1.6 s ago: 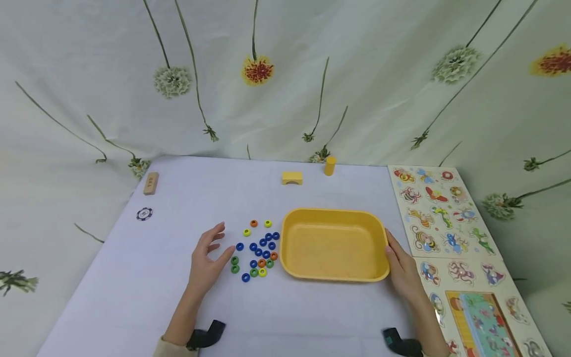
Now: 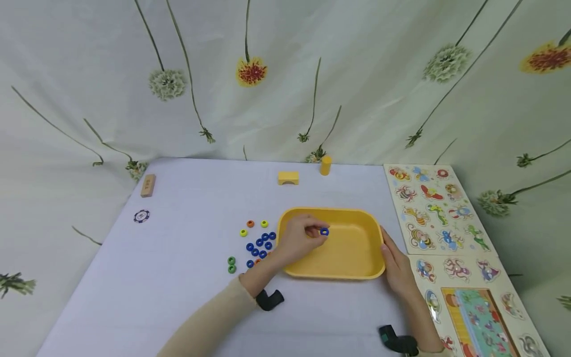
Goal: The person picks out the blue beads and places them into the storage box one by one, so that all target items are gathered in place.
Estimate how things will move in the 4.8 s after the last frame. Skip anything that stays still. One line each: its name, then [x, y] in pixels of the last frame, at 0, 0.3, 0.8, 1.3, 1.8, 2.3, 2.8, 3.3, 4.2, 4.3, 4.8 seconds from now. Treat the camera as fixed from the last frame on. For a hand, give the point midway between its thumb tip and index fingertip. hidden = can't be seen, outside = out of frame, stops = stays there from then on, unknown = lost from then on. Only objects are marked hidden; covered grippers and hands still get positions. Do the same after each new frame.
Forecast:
blue bead: [325, 232] [345, 237] [346, 243] stops
blue bead: [250, 247] [250, 247] [250, 247] [250, 247] [250, 247] [250, 247] [249, 232] [326, 230] [339, 241] stops
left hand: [315, 233] [335, 239] [336, 242] [275, 228] [235, 234] [240, 244] [242, 232] [315, 231] [329, 237] [325, 236] [244, 227]

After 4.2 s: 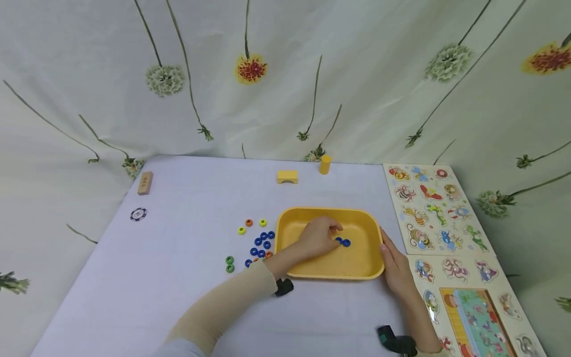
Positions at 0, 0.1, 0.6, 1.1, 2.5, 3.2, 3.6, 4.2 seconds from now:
blue bead: [254, 252] [254, 252] [254, 252] [254, 252] [317, 231] [333, 238] stops
left hand: [329, 237] [324, 236] [243, 227] [240, 240] [306, 232] [322, 238] [318, 238] [242, 229]

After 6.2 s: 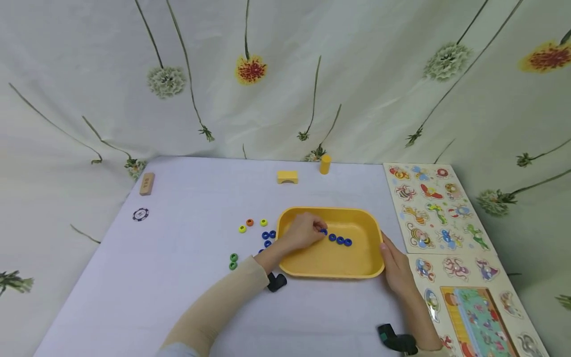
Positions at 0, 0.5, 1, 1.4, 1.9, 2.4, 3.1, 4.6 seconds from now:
blue bead: [265, 235] [265, 235] [265, 235] [265, 235] [265, 235] [264, 225] [326, 235] [335, 240]
left hand: [314, 233] [323, 236] [282, 224] [249, 225] [254, 231] [257, 225] [316, 236] [262, 228]

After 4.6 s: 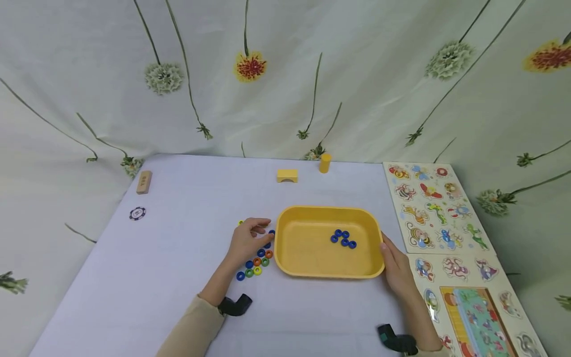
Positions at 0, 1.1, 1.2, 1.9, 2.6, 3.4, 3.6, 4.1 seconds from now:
blue bead: [271, 233] [319, 227] [327, 228] [335, 236] stops
blue bead: [267, 245] [267, 245] [267, 245] [267, 245] [267, 245] [267, 243] [266, 240] [312, 219]
left hand: [261, 227] [308, 227] [317, 229] [324, 232] [250, 226] [258, 241] [258, 238] [301, 221]

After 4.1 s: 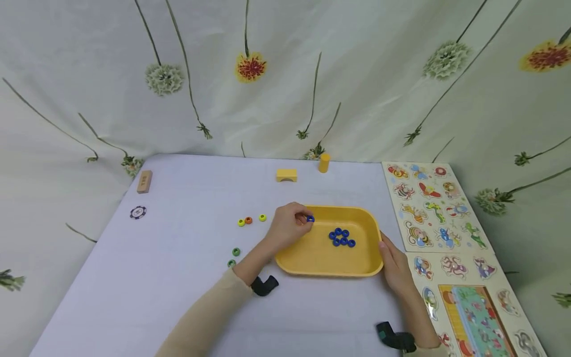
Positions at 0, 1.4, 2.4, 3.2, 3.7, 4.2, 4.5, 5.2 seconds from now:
blue bead: [310, 219] [328, 230] stops
blue bead: [259, 251] [259, 251] [256, 246] [316, 230] [324, 234] stops
left hand: [300, 220] [243, 230] [248, 244] [306, 232] [316, 234] [260, 232] [234, 247] [239, 262]

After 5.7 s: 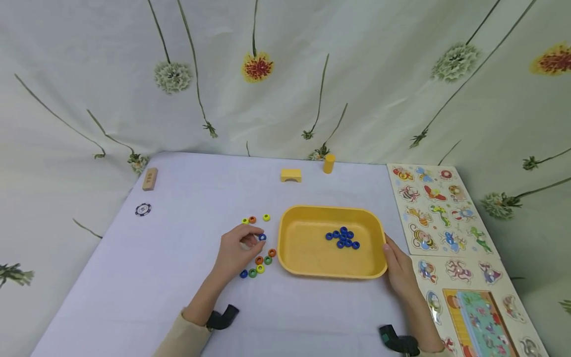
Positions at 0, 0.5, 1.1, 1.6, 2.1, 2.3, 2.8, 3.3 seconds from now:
blue bead: [262, 237] [322, 233] [332, 240] stops
blue bead: [244, 274] [244, 274] [244, 274] [244, 274] [244, 274] [244, 274] [243, 269] [285, 235]
left hand: [255, 238] [311, 235] [320, 237] [250, 236] [232, 257] [234, 264] [236, 269] [277, 236]

